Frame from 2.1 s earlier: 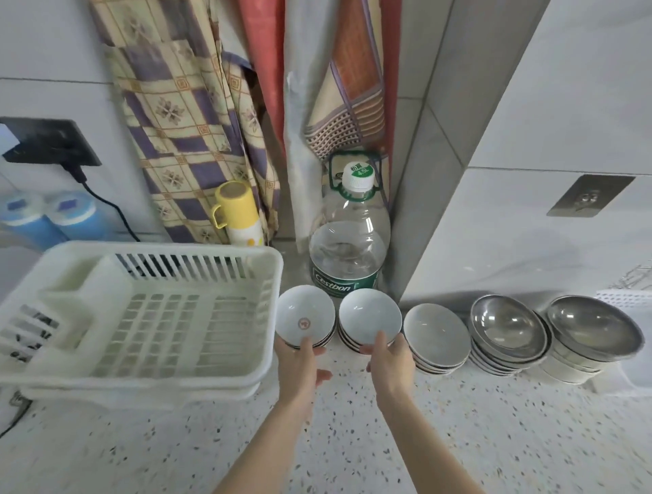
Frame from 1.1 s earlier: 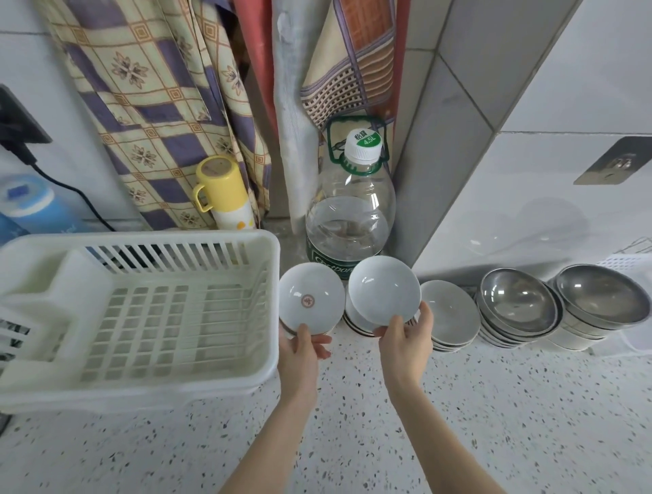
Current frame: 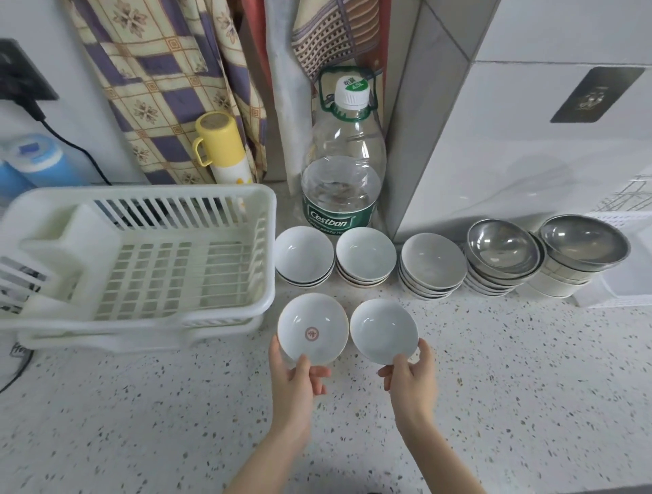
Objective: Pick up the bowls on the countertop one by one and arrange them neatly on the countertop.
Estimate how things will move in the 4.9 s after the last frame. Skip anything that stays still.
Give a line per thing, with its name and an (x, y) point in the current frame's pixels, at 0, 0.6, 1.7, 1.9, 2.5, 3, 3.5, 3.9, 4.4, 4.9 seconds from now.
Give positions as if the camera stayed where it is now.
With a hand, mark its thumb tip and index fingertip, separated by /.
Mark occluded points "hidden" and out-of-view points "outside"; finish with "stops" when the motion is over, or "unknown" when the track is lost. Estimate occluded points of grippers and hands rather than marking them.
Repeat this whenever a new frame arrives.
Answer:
white ceramic bowl: (384, 331) (378, 323) (368, 319) stops
white ceramic bowl: (304, 254) (304, 254) (304, 254) (304, 254) (304, 251) (305, 254) (305, 252) (322, 272) (328, 350) (270, 423)
white ceramic bowl: (366, 254) (366, 254) (366, 254) (366, 254) (363, 248) (360, 246) (366, 243) (401, 272) (436, 354) (389, 435)
left hand: (303, 357)/(284, 325) (297, 345)/(280, 318) (297, 309)/(275, 293) (310, 280)/(298, 288) (295, 271)/(311, 267) (292, 275)/(289, 266) (297, 279)/(309, 285) (316, 298)/(294, 265) (319, 374)/(303, 344) (266, 455)/(240, 422)
right hand: (399, 360)/(411, 332) (394, 352)/(404, 323) (408, 307)/(401, 302) (384, 280)/(385, 285) (373, 278)/(378, 266) (373, 277)/(387, 254) (384, 277)/(400, 247) (414, 308)/(433, 275) (437, 374)/(451, 334) (406, 440)/(408, 391)

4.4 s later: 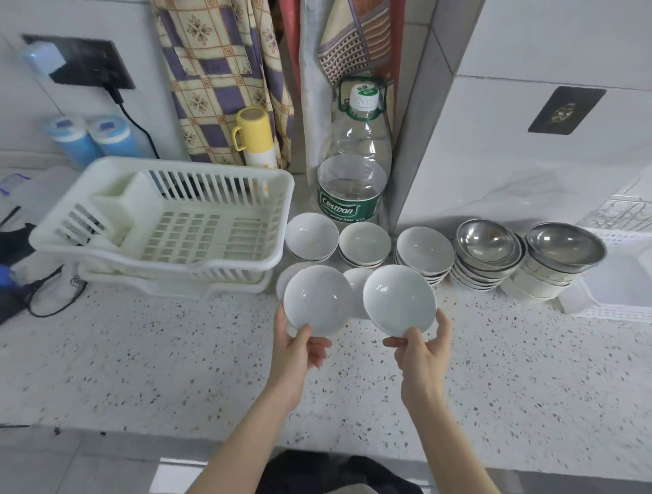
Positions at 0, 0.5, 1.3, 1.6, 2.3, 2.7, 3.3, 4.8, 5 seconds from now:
white ceramic bowl: (318, 300) (263, 355) (177, 318) (179, 312) stops
white ceramic bowl: (399, 300) (354, 356) (249, 323) (250, 318) (245, 317) (246, 317) (241, 316) stops
white ceramic bowl: (312, 235) (312, 235) (312, 235) (312, 235) (312, 235) (312, 235) (312, 235) (316, 224) (323, 227)
white ceramic bowl: (365, 242) (365, 242) (365, 242) (365, 242) (365, 242) (365, 242) (365, 242) (373, 230) (390, 227)
left hand: (309, 323)/(298, 293) (257, 382)/(239, 353) (167, 339)/(161, 313) (168, 334)/(163, 310) (173, 325)/(165, 306) (172, 323)/(155, 315) (274, 296)/(281, 307) (307, 251)/(297, 222) (312, 256)/(305, 225)
right hand: (408, 336)/(425, 304) (375, 388)/(382, 348) (262, 347)/(274, 317) (262, 343)/(273, 312) (250, 335)/(272, 311) (258, 332)/(273, 319) (376, 280)/(368, 274) (387, 249)/(399, 231) (402, 254)/(419, 231)

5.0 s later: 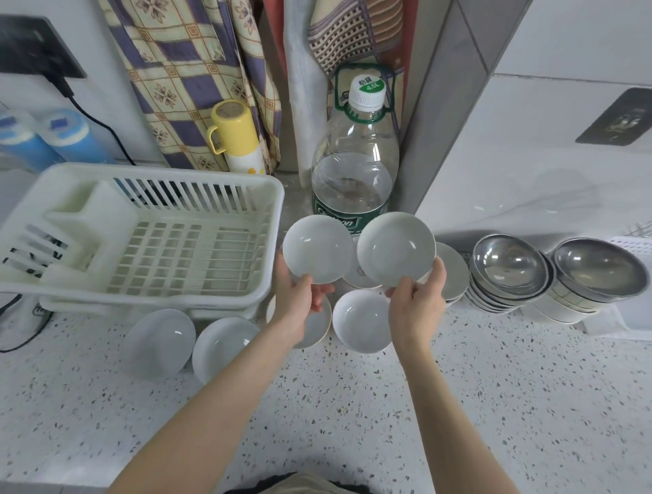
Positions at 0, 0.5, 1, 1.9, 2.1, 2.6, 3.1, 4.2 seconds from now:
white ceramic bowl: (318, 249) (302, 364) (288, 397) (290, 391) stops
white ceramic bowl: (396, 249) (392, 366) (374, 402) (365, 394) (364, 395) (371, 398) stops
white ceramic bowl: (449, 271) (449, 271) (449, 271) (449, 271) (449, 271) (449, 271) (449, 271) (435, 269)
left hand: (305, 283)/(297, 245) (286, 400)/(281, 351) (267, 434)/(270, 386) (274, 422)/(273, 385) (279, 416)/(271, 390) (288, 467)/(297, 478) (378, 357)/(371, 344) (408, 291)/(404, 250)
right hand: (410, 283)/(430, 255) (404, 404)/(415, 376) (393, 435)/(402, 398) (383, 425)/(393, 391) (378, 424)/(392, 402) (383, 460)/(390, 447) (471, 415)/(464, 401) (478, 323)/(467, 313)

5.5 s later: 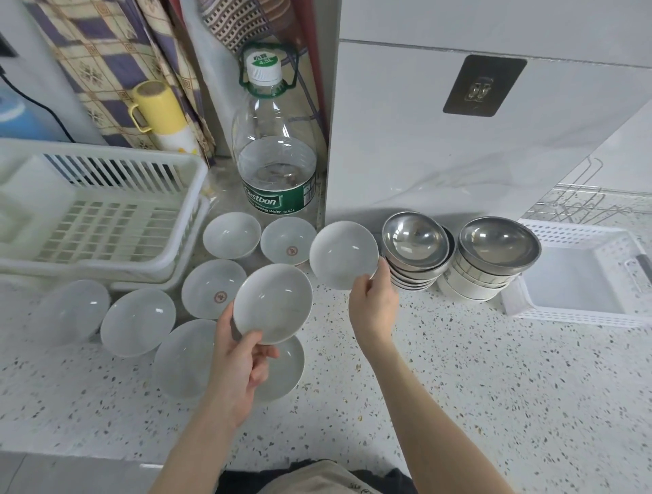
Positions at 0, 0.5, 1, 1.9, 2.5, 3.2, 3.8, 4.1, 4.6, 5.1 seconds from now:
white ceramic bowl: (273, 304) (262, 327) (263, 332) (325, 369) (351, 395) (340, 395) stops
white ceramic bowl: (343, 255) (362, 327) (351, 320) (345, 317) stops
left hand: (258, 330)/(248, 293) (246, 354)/(238, 318) (247, 358)/(238, 323) (295, 388)/(296, 341) (343, 416)/(315, 354) (330, 410)/(315, 351) (325, 277)/(315, 261) (332, 257)/(317, 240) (327, 266)/(330, 248) (325, 258)/(331, 238)
right hand: (370, 280)/(367, 264) (383, 349)/(389, 329) (371, 343)/(376, 323) (383, 360)/(368, 354) (384, 410)/(371, 385) (369, 405)/(360, 385) (415, 323)/(406, 320) (430, 308)/(420, 305) (420, 336)/(412, 334) (416, 312)/(407, 307)

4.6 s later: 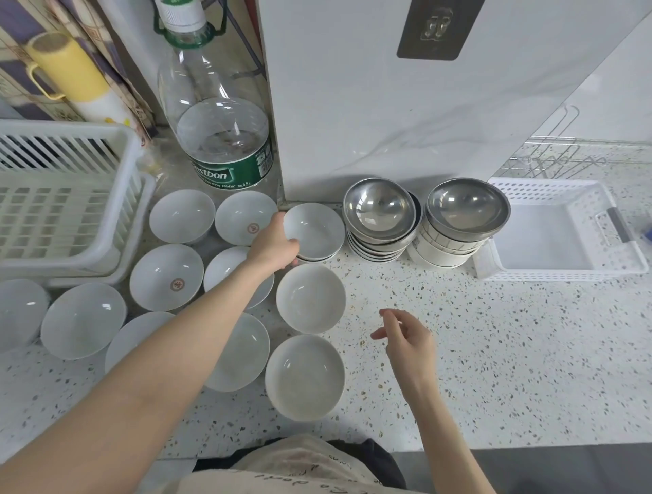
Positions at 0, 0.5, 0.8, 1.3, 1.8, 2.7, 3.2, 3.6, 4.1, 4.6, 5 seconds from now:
white ceramic bowl: (313, 230) (311, 229) (304, 223) (262, 260) (246, 288) (212, 335) (203, 377) (278, 353) (323, 332) (338, 341) (364, 355)
stainless steel bowl: (379, 210) (379, 210) (379, 210) (379, 210) (378, 210) (333, 284) (381, 332) (434, 335) (401, 302) (385, 295) (385, 299)
left hand: (290, 243)/(293, 223) (286, 235)/(292, 213) (276, 231)/(279, 203) (240, 289)/(234, 252) (228, 321)/(220, 282) (198, 364)/(183, 322) (190, 397)/(167, 358) (255, 375)/(244, 330) (301, 362)/(289, 322) (315, 370)/(304, 329) (335, 380)/(328, 336)
right hand: (387, 311)/(379, 309) (381, 287)/(372, 283) (393, 267)/(387, 259) (356, 225)/(340, 248) (350, 230)/(347, 230) (318, 325)/(309, 322) (355, 357)/(347, 357) (414, 364)/(401, 365) (407, 333)/(396, 345) (394, 327)/(384, 338) (399, 323)/(389, 335)

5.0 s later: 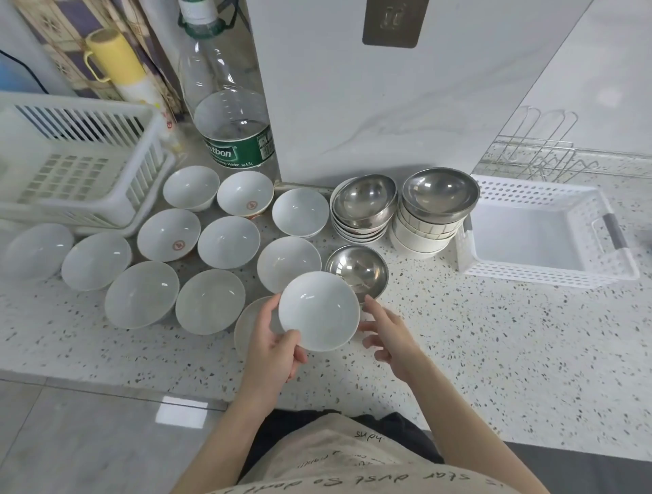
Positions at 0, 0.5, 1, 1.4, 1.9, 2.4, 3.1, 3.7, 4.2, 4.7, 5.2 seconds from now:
white ceramic bowl: (319, 311) (356, 341) (356, 343) (354, 339) (350, 338) stops
stainless steel bowl: (365, 201) (365, 201) (365, 201) (365, 201) (365, 201) (365, 201) (365, 201) (365, 199) (350, 194) (310, 217) (286, 239)
white ceramic bowl: hidden hidden hidden hidden hidden hidden hidden hidden (379, 206) (364, 202) (362, 199)
left hand: (294, 334)/(291, 291) (328, 348)/(329, 310) (365, 377)/(334, 308) (357, 374)/(328, 304) (351, 376)/(331, 305) (349, 373)/(326, 304) (348, 339)/(322, 290) (354, 220)/(336, 210) (331, 213)/(307, 191) (296, 239)/(285, 229) (276, 265)/(276, 257)
right hand: (364, 295)/(358, 309) (385, 361)/(370, 344) (384, 361)/(370, 340) (381, 355)/(368, 334) (377, 355)/(364, 333) (374, 354)/(361, 333) (382, 326)/(376, 328) (400, 259)/(391, 262) (396, 251)/(392, 236) (378, 216)/(369, 229) (381, 225)/(376, 224)

